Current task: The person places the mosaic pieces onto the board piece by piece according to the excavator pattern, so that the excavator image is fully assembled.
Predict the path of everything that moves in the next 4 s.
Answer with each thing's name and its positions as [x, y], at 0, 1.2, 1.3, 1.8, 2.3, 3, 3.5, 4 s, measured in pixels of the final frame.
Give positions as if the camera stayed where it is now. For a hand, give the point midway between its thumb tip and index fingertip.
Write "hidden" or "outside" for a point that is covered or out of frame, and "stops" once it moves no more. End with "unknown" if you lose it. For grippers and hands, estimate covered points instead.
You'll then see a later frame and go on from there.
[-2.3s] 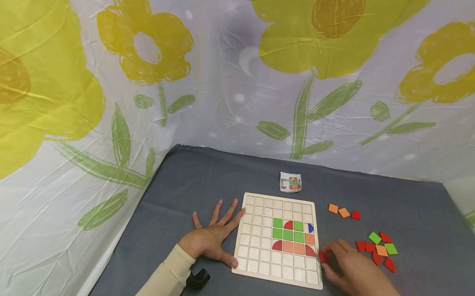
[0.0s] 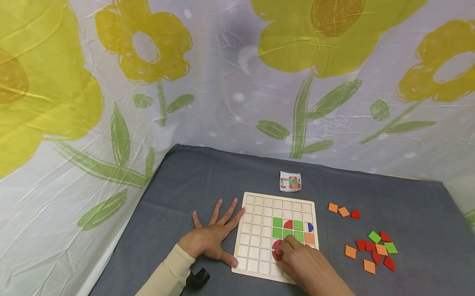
orange square tile: [350, 252] [350, 252] [350, 252] [350, 252] [350, 251] [351, 252] [343, 250] [303, 252]
right hand: [271, 258] [275, 249] [284, 247] [333, 247] [338, 252] [336, 253] [330, 249] [293, 253]

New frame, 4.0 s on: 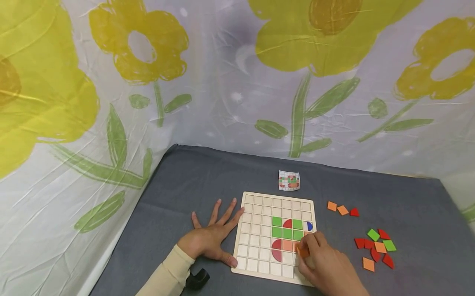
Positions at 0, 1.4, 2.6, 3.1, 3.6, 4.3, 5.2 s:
orange square tile: [302, 251] [286, 257] stops
orange square tile: [368, 264] [368, 264] [368, 264] [368, 264] [368, 264] [368, 264] [352, 259]
right hand: [293, 252] [281, 257] [279, 259] [293, 254] [346, 251] [357, 264] [339, 257]

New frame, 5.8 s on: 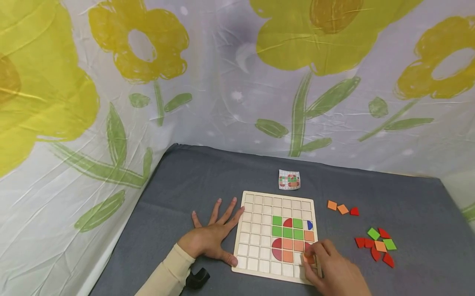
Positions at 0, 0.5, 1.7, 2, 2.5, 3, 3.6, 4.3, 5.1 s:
orange square tile: [310, 259] [300, 258] stops
red quarter-circle tile: [388, 260] [388, 260] [388, 260] [388, 260] [388, 260] [388, 260] [386, 260] [384, 260] [330, 261]
right hand: [299, 261] [291, 262] [291, 265] [293, 260] [341, 247] [388, 260] unknown

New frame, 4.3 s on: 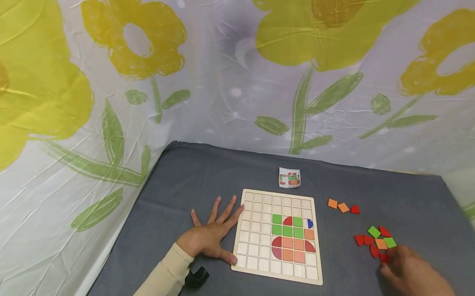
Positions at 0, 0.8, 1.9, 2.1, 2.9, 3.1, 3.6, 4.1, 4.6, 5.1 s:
red quarter-circle tile: [384, 258] [330, 260] [311, 257] stops
right hand: [378, 266] [322, 263] [304, 262] [303, 263] [305, 255] [312, 251] [348, 240] [354, 229] [347, 213] [346, 215]

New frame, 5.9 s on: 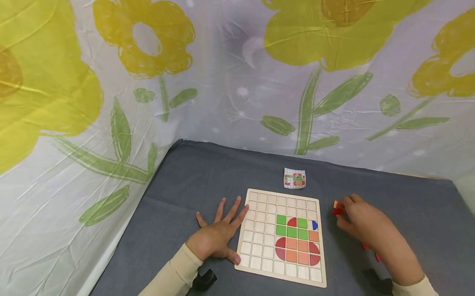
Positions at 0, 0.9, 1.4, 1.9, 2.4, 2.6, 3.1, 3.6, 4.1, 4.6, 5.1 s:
red quarter-circle tile: [338, 211] [284, 208] stops
right hand: [329, 214] [281, 209] [278, 209] [277, 212] [278, 210] [286, 205] [320, 204] [330, 205] [326, 207] [322, 206] [323, 204]

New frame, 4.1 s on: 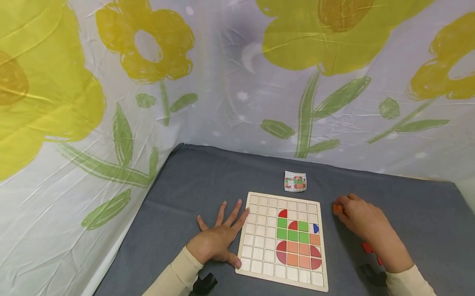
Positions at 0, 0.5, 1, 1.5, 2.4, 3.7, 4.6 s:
orange square tile: [337, 209] [333, 209] [328, 209] [306, 208] [292, 213] stops
right hand: [327, 210] [323, 209] [324, 207] [301, 209] [285, 212] [306, 207] [384, 226]

